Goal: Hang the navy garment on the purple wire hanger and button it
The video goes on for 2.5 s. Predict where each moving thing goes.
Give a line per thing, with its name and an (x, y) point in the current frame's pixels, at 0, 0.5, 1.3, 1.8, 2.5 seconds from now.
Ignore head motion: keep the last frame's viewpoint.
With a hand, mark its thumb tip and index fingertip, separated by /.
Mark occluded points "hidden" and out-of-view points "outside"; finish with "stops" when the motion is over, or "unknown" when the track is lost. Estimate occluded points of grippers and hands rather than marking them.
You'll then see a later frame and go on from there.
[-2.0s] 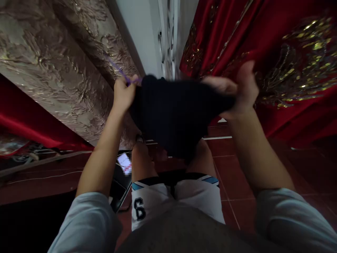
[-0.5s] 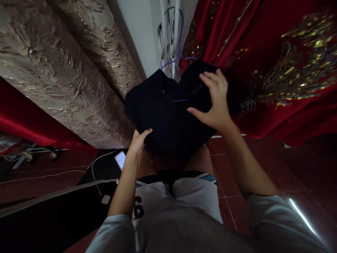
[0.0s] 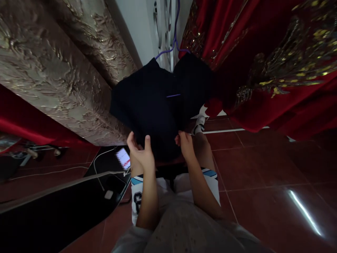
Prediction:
navy garment: (163, 102) (167, 101) (170, 108) (181, 95) (184, 121)
left hand: (149, 136)/(137, 131) (172, 139)/(172, 139) (180, 78)/(181, 79) (137, 102)/(138, 106) (175, 108)/(176, 109)
right hand: (178, 131)/(177, 139) (175, 135)/(175, 144) (182, 74)/(177, 91) (163, 111)/(164, 120) (173, 137)/(176, 116)

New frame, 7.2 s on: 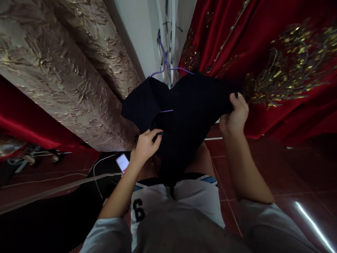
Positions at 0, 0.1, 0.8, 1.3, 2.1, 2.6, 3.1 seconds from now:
navy garment: (176, 116) (176, 116) (177, 107) (177, 107) (171, 113) (172, 118) (183, 106)
left hand: (159, 136)/(162, 133) (160, 140)/(164, 138) (169, 150)/(175, 152) (167, 148)/(160, 137) (173, 142)/(174, 144) (173, 97)/(174, 98) (134, 120)/(136, 116)

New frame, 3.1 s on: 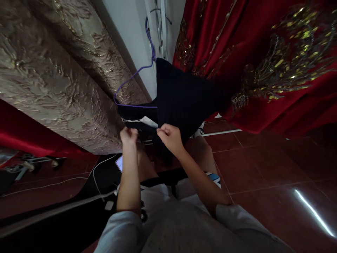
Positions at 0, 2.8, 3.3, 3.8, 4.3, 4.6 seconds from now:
navy garment: (179, 102) (178, 112) (163, 136) (154, 166) (161, 106) (162, 117)
purple wire hanger: (152, 72) (152, 72) (126, 103) (153, 120) (178, 50) (164, 63)
left hand: (129, 120)/(130, 115) (131, 86)/(131, 92) (136, 87)/(140, 101) (169, 126)/(170, 101) (127, 116)/(135, 113) (139, 127)/(137, 123)

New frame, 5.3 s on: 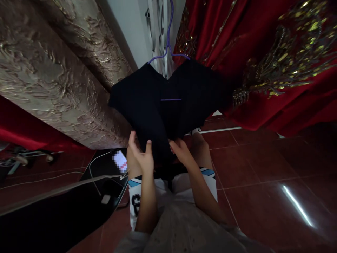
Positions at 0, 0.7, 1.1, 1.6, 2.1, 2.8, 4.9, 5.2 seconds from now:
navy garment: (166, 105) (168, 103) (167, 103) (172, 111) (179, 98) (177, 143) (180, 107) (185, 98)
purple wire hanger: (168, 63) (168, 63) (168, 63) (168, 63) (168, 63) (168, 63) (168, 63) (180, 21)
left hand: (150, 140)/(140, 132) (170, 143)/(170, 144) (179, 131)/(179, 131) (168, 75)/(163, 79) unknown
right hand: (168, 140)/(170, 144) (173, 130)/(174, 139) (176, 52)/(170, 77) (175, 86)/(172, 101) (165, 118)/(163, 126) unknown

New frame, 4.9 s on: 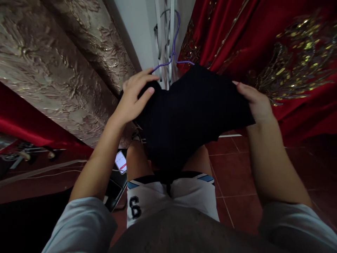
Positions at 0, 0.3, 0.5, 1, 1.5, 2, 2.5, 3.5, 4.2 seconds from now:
navy garment: (182, 112) (187, 105) (180, 111) (152, 133) (148, 143) (164, 113) (166, 98) (174, 108) (172, 108)
purple wire hanger: (173, 66) (184, 40) (173, 56) (136, 93) (138, 112) (141, 68) (155, 46) (160, 75) (160, 75)
left hand: (151, 90)/(146, 85) (155, 86)/(152, 80) (141, 79)/(146, 71) (155, 104)/(154, 90) (138, 108)/(140, 109) (144, 114)/(151, 101) (155, 120)/(157, 107) (172, 148)/(161, 135) (170, 148)/(163, 140)

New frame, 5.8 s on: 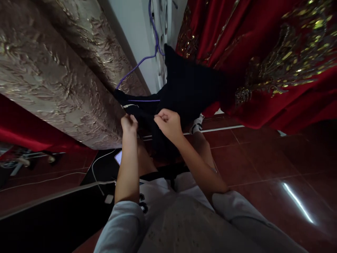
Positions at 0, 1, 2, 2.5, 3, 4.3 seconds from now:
navy garment: (182, 95) (176, 139) (165, 120) (186, 98) (182, 103) (164, 104)
purple wire hanger: (156, 63) (156, 63) (156, 63) (156, 63) (156, 63) (191, 53)
left hand: (133, 105)/(132, 107) (157, 144)/(151, 147) (143, 78)/(143, 71) (131, 70)/(132, 71) (133, 78)/(135, 79) unknown
right hand: (156, 118)/(160, 123) (175, 106)/(170, 103) (191, 101)/(189, 95) unknown

